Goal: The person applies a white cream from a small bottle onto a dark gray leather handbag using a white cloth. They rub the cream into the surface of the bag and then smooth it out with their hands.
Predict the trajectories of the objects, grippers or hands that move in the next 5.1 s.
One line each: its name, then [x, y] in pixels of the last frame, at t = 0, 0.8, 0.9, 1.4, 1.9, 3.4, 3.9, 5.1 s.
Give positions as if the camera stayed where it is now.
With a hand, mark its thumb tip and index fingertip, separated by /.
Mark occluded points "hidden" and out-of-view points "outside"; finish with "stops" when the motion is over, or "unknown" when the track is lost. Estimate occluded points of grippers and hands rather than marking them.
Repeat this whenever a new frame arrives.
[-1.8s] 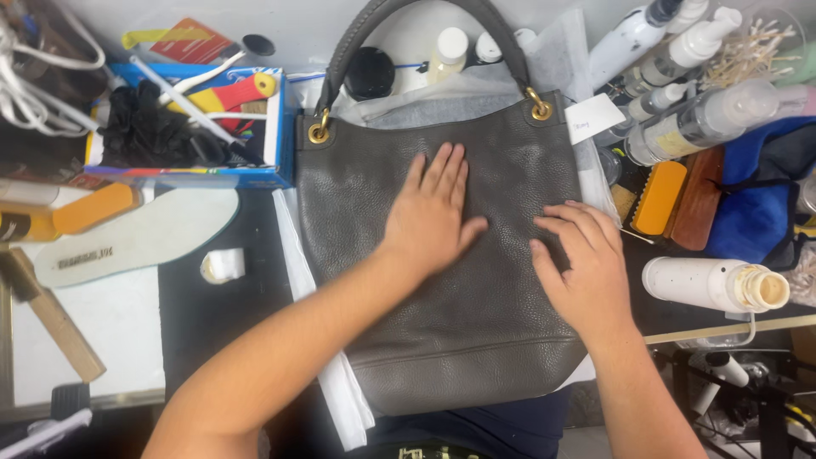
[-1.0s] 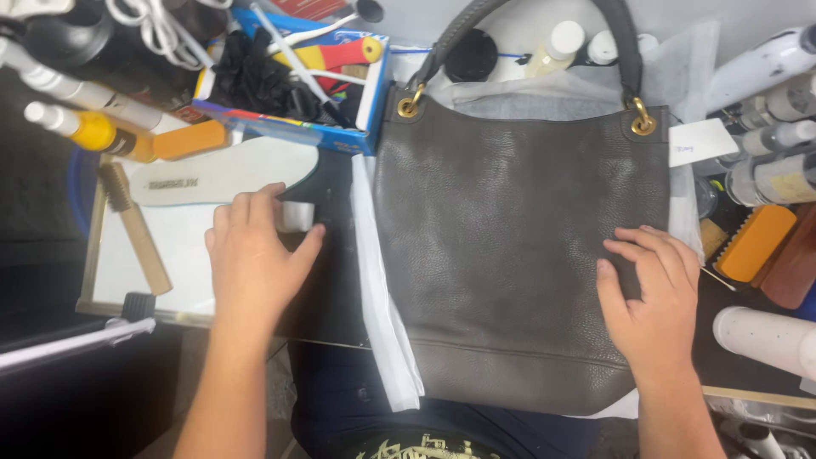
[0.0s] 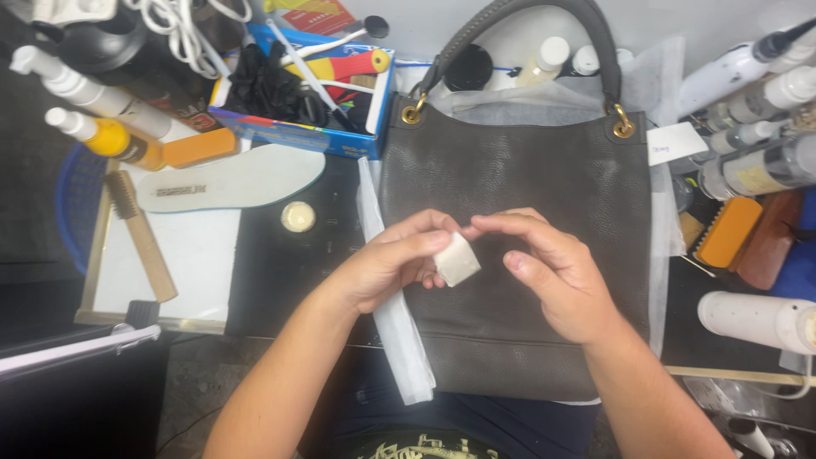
small white sponge-like cloth pad: [455, 260] [533, 163] [522, 153] [566, 155] [528, 175] [434, 150] [429, 137] [423, 160]
left hand: [443, 232]/[457, 235] [471, 208]/[451, 208] [452, 214]/[437, 213] [409, 215]/[408, 210] [420, 215]/[418, 211] [368, 230]/[365, 227] [375, 230]/[370, 232] [376, 234]/[372, 235]
right hand: [509, 261]/[481, 227] [536, 184]/[544, 161] [523, 169]/[534, 147] [560, 166]/[575, 157] [530, 187]/[538, 172] [440, 163]/[445, 151] [428, 147]/[436, 137] [424, 165]/[434, 154]

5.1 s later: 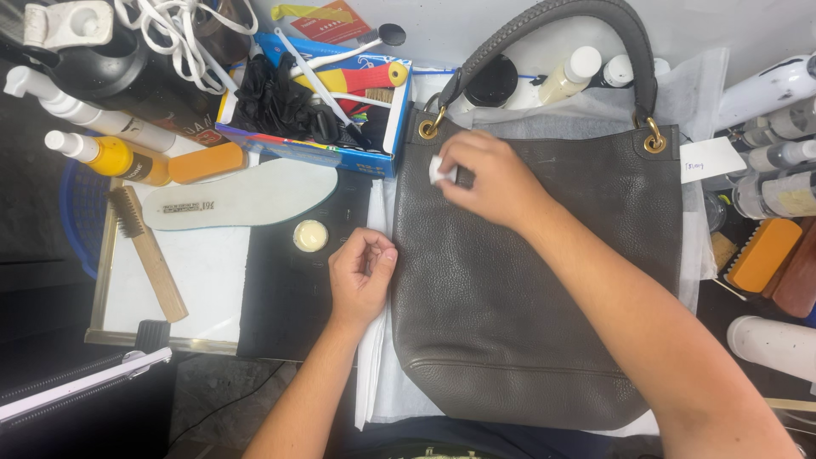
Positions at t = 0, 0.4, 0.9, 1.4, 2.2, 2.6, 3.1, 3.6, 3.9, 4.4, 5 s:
small white sponge-like cloth pad: [440, 170] [446, 174] [640, 283] [678, 308] [680, 316] [675, 321] [681, 322] [702, 326] [699, 328] [695, 325] [737, 224]
left hand: [392, 249]/[388, 250] [394, 246]/[391, 246] [460, 217]/[449, 169] [647, 276]/[629, 188] [666, 246]/[633, 167] [700, 220]/[629, 147] [643, 216]/[603, 133] [694, 288]/[663, 195] [673, 261]/[648, 161] [572, 224]/[531, 147] [513, 205]/[466, 132]
right hand: [443, 178]/[454, 167] [451, 188]/[457, 175] [645, 302]/[659, 283] [687, 324]/[707, 307] [690, 333]/[711, 318] [687, 335]/[707, 320] [692, 337]/[712, 323] [717, 341]/[743, 329] [710, 346]/[743, 335] [702, 342]/[736, 332] [732, 240]/[748, 207]

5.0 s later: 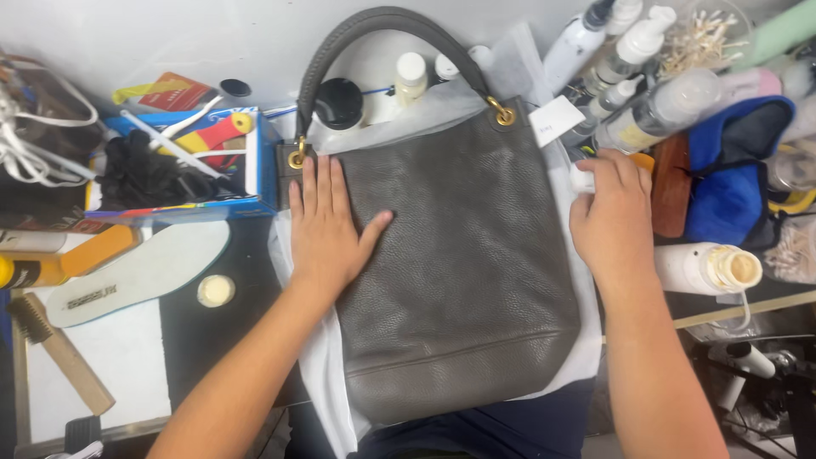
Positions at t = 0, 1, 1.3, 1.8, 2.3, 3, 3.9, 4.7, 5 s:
left hand: [391, 214]/[329, 160] [277, 292]/[268, 267] [283, 291]/[285, 265] [290, 290]/[289, 257] [276, 311]/[263, 284] [415, 328]/[405, 276] [407, 236]/[372, 176] [348, 237]/[309, 184] [353, 263]/[311, 217]
right hand: [582, 194]/[582, 162] [359, 287]/[317, 246] [358, 368]/[313, 325] [388, 332]/[357, 275] [480, 380]/[475, 318] [483, 333]/[485, 271] [417, 231]/[418, 165] [400, 195]/[402, 142] [348, 213]/[370, 160]

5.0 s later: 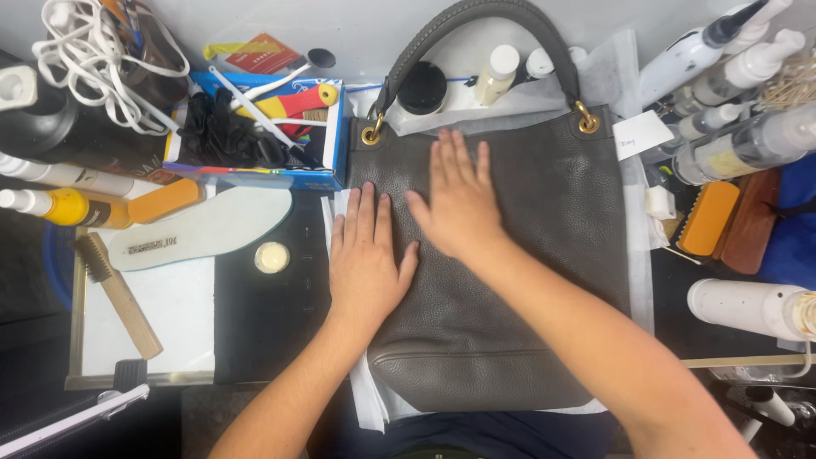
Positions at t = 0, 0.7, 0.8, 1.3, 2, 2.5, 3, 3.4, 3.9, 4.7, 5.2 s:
left hand: [415, 247]/[380, 194] [388, 259]/[350, 211] [376, 256]/[347, 214] [362, 253]/[348, 223] [377, 257]/[384, 221] [501, 205]/[534, 228] [432, 197]/[481, 216] [419, 207]/[464, 216] [415, 233]/[452, 231] [404, 194]/[456, 203] [378, 143]/[434, 138]
right hand: [412, 195]/[442, 145] [391, 181]/[404, 137] [369, 204]/[373, 155] [421, 202]/[416, 156] [531, 314]/[543, 259] [641, 305]/[598, 274] [613, 221]/[555, 219] [614, 221]/[559, 212] [566, 254]/[529, 244] [551, 212]/[507, 218] [531, 148]/[494, 156]

